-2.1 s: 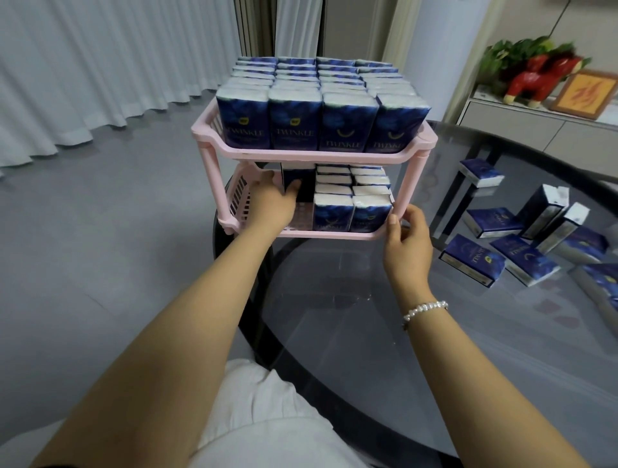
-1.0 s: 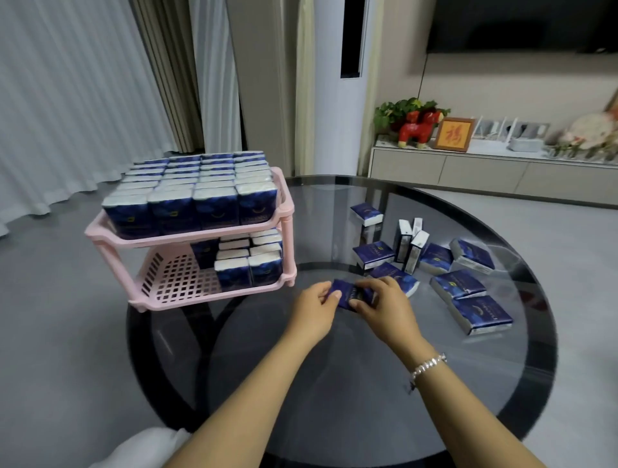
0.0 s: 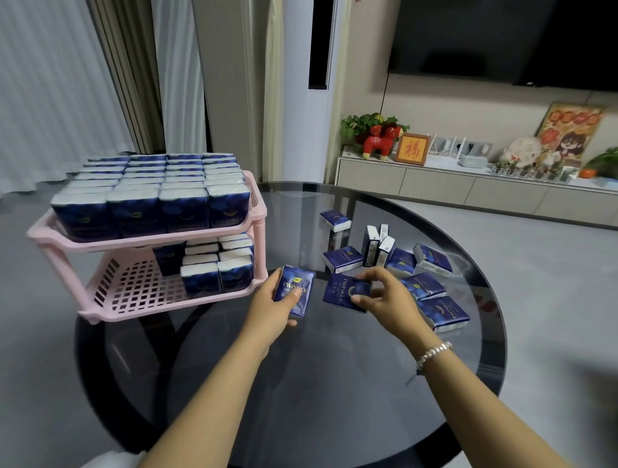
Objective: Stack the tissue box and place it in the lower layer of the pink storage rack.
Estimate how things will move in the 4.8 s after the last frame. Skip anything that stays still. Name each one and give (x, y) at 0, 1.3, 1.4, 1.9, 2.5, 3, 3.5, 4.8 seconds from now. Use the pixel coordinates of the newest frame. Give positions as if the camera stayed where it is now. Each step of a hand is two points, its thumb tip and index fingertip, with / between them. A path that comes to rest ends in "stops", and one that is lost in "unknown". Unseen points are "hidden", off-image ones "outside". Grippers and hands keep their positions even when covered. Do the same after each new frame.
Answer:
blue tissue pack: (294, 290) (308, 292) (309, 294) (311, 305) (310, 306) (301, 306) (293, 320) (184, 310)
blue tissue pack: (347, 291) (312, 282) (313, 284) (311, 291) (310, 297) (301, 300) (294, 313) (188, 320)
blue tissue pack: (384, 251) (388, 258) (384, 259) (353, 278) (308, 277) (296, 274) (292, 288) (192, 332)
blue tissue pack: (343, 259) (343, 259) (343, 259) (343, 259) (343, 259) (337, 256) (337, 265) (196, 362)
left hand: (297, 287)/(289, 266) (300, 277)/(305, 264) (300, 280)/(302, 262) (303, 288)/(292, 267) (305, 275)/(293, 264) (291, 269)/(280, 261) (291, 284)/(278, 272) (202, 379)/(159, 303)
right hand: (353, 296)/(357, 279) (392, 251)/(396, 236) (397, 253)/(402, 236) (364, 289)/(363, 283) (330, 269)/(331, 275) (326, 260)/(350, 252) (342, 263)/(348, 239) (206, 377)/(204, 292)

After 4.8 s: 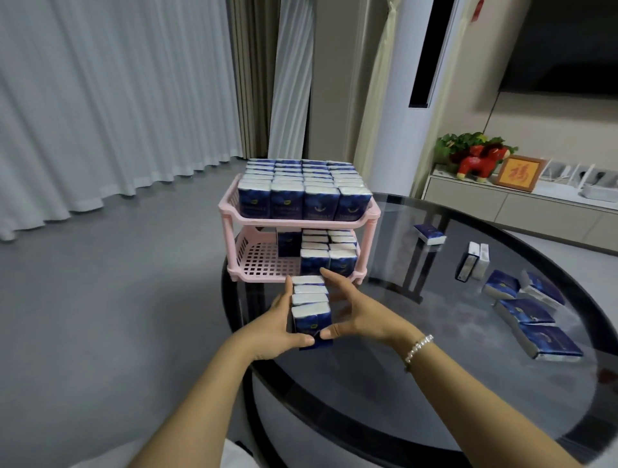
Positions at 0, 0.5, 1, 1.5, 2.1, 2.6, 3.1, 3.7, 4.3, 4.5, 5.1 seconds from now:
blue tissue pack: (308, 281) (307, 281) (276, 244) (286, 233) (286, 233) (288, 238) stops
blue tissue pack: (309, 290) (310, 289) (278, 251) (286, 239) (286, 238) (286, 241) stops
blue tissue pack: (310, 300) (312, 299) (280, 260) (286, 246) stops
blue tissue pack: (312, 323) (317, 323) (282, 282) (288, 262) (289, 260) (290, 260) (285, 262) stops
blue tissue pack: (430, 234) (430, 234) (430, 234) (430, 234) (430, 234) (430, 234) (430, 234) (426, 228) (440, 243) (432, 252) (382, 277)
blue tissue pack: (468, 262) (468, 262) (468, 262) (468, 262) (468, 262) (468, 262) (468, 262) (468, 262) (456, 273) (436, 293) (384, 338)
blue tissue pack: (481, 262) (481, 262) (481, 262) (481, 262) (481, 262) (481, 262) (481, 262) (481, 262) (476, 255) (462, 262) (411, 291)
blue tissue pack: (502, 285) (502, 285) (502, 285) (502, 285) (502, 285) (502, 285) (502, 285) (502, 285) (502, 285) (477, 283) (437, 306)
blue tissue pack: (542, 290) (542, 290) (542, 290) (542, 290) (542, 290) (542, 290) (542, 290) (520, 278) (498, 277) (488, 280) (452, 297)
left hand: (315, 338)/(287, 272) (315, 336)/(287, 272) (279, 296)/(260, 241) (285, 268)/(274, 226) (287, 272)/(281, 239) (291, 253)/(291, 237) (428, 278)/(432, 273) (485, 227)/(465, 221) (492, 257)/(484, 258) (482, 261)/(469, 258) (427, 291)/(410, 281)
right hand: (321, 336)/(322, 270) (322, 332)/(314, 268) (279, 289)/(282, 235) (280, 266)/(284, 235) (282, 258)/(286, 228) (314, 263)/(312, 242) (471, 289)/(470, 275) (493, 268)/(505, 258) (505, 265)/(502, 260) (495, 268)/(492, 264) (440, 291)/(444, 284)

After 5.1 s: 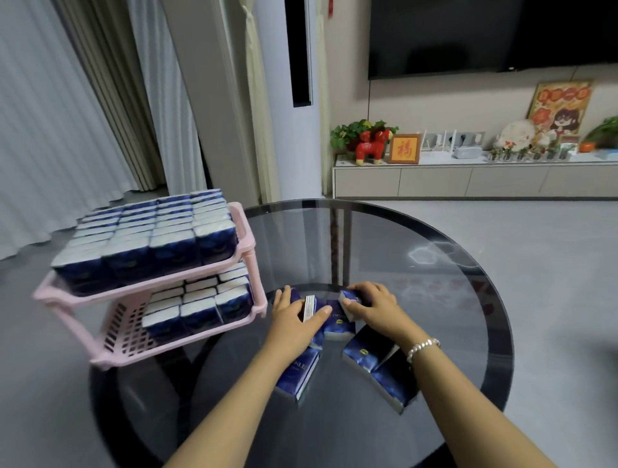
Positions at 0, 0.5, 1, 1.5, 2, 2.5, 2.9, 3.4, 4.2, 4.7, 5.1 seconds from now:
blue tissue pack: (288, 300) hidden hidden hidden (283, 320) hidden hidden hidden hidden hidden hidden
blue tissue pack: (297, 371) (291, 374) (291, 374) (291, 374) (287, 373) (258, 359) (244, 360) (219, 382) (135, 343) (131, 330) (136, 316)
blue tissue pack: (310, 314) (277, 319) (261, 345) (234, 335) (220, 358) (201, 370) (201, 374) (189, 354) (92, 337) (92, 322) hidden
blue tissue pack: (338, 320) (326, 328) (326, 328) (326, 328) (326, 328) (326, 328) (326, 328) (326, 328) hidden hidden hidden
blue tissue pack: (354, 302) (331, 306) (298, 315) (261, 320) (244, 349) (227, 357) (221, 366) (206, 355) (119, 333) (115, 318) hidden
left hand: (327, 306)/(313, 298) (276, 298)/(288, 305) (263, 320)/(262, 317) (256, 310)/(260, 308) (244, 338)/(235, 330) (230, 347)/(221, 335) (237, 369)/(226, 337) (216, 400)/(196, 333) (121, 362)/(83, 355) (120, 345)/(106, 340) (114, 341)/(102, 344)
right hand: (340, 302)/(344, 291) (328, 294)/(323, 291) (304, 309)/(293, 301) (261, 311)/(256, 304) (288, 380)/(276, 339) (255, 355)/(238, 330) (237, 357)/(228, 325) (206, 394)/(189, 334) (118, 366)/(107, 322) (120, 334)/(111, 293) (129, 320)/(118, 289)

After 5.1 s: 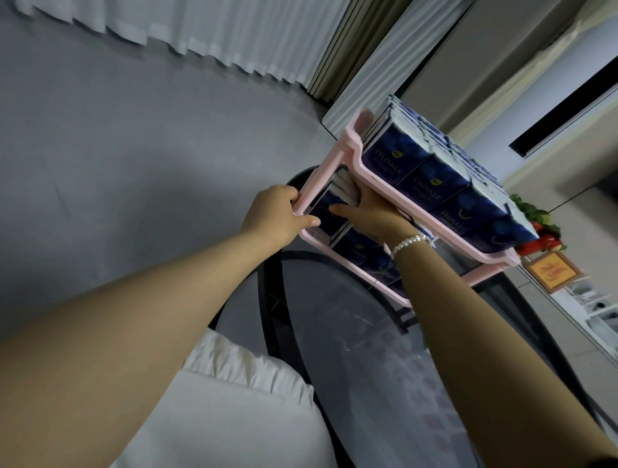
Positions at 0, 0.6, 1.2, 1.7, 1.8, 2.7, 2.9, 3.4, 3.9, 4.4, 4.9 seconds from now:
blue tissue pack: hidden hidden hidden hidden hidden (472, 351) (459, 342) (482, 345) (500, 361) (497, 379) (473, 368)
blue tissue pack: hidden hidden hidden hidden hidden (528, 407) (512, 400) (560, 399) (552, 399) (520, 424) (516, 395)
left hand: (319, 216)/(301, 206) (320, 216)/(301, 211) (325, 216)/(302, 208) (346, 239)/(308, 199) (357, 250)/(326, 211) (466, 346)/(451, 327) (460, 345)/(434, 311) (464, 347)/(465, 328) (508, 370)/(494, 343) (481, 397)/(497, 350) (478, 358)/(479, 331)
right hand: (331, 209)/(338, 174) (327, 198)/(337, 180) (326, 194)/(343, 171) (355, 219)/(367, 200) (367, 228)/(375, 211) (493, 393)/(511, 371) (476, 386)/(498, 368) (514, 376)/(540, 377) (500, 371)/(492, 367) (501, 443)/(516, 418) (500, 421)/(515, 429)

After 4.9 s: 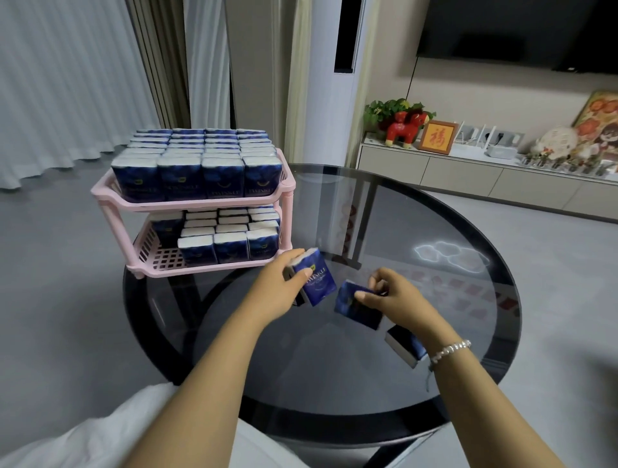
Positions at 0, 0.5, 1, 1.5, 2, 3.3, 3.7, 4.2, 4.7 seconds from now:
blue tissue pack: (300, 277) (300, 288) (308, 293) (325, 292) (316, 288) (335, 278) (327, 277) (319, 270) (216, 260)
blue tissue pack: (314, 277) (313, 279) (317, 290) (333, 296) (323, 291) (339, 289) (332, 288) (322, 279) (220, 268)
blue tissue pack: (359, 304) (337, 277) (335, 283) (361, 303) (354, 299) (354, 320) (348, 314) (333, 313) (181, 314)
blue tissue pack: (407, 344) (407, 344) (407, 344) (415, 344) (395, 320) (344, 268) (331, 270) (321, 266) (162, 261)
left hand: (308, 267)/(308, 246) (310, 262)/(311, 244) (327, 274)/(329, 261) (342, 288)/(339, 260) (336, 288)/(332, 256) (346, 332)/(329, 254) (338, 319)/(294, 255) (326, 327)/(310, 254) (225, 320)/(220, 255)
right hand: (355, 293)/(367, 290) (342, 265)/(330, 264) (351, 276)/(342, 268) (394, 338)/(399, 300) (374, 303)/(373, 291) (353, 340)/(339, 257) (344, 331)/(330, 264) (334, 318)/(322, 262) (220, 312)/(201, 242)

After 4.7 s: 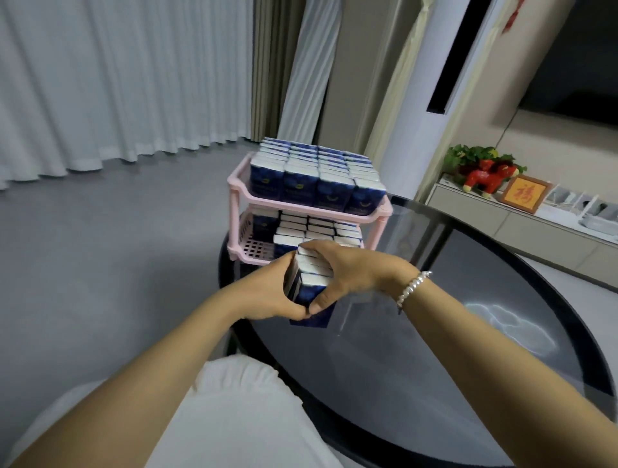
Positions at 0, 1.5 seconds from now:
blue tissue pack: (314, 299) (259, 237)
left hand: (310, 317)/(312, 258) (250, 248)/(239, 231)
right hand: (310, 309)/(300, 243) (252, 242)/(253, 206)

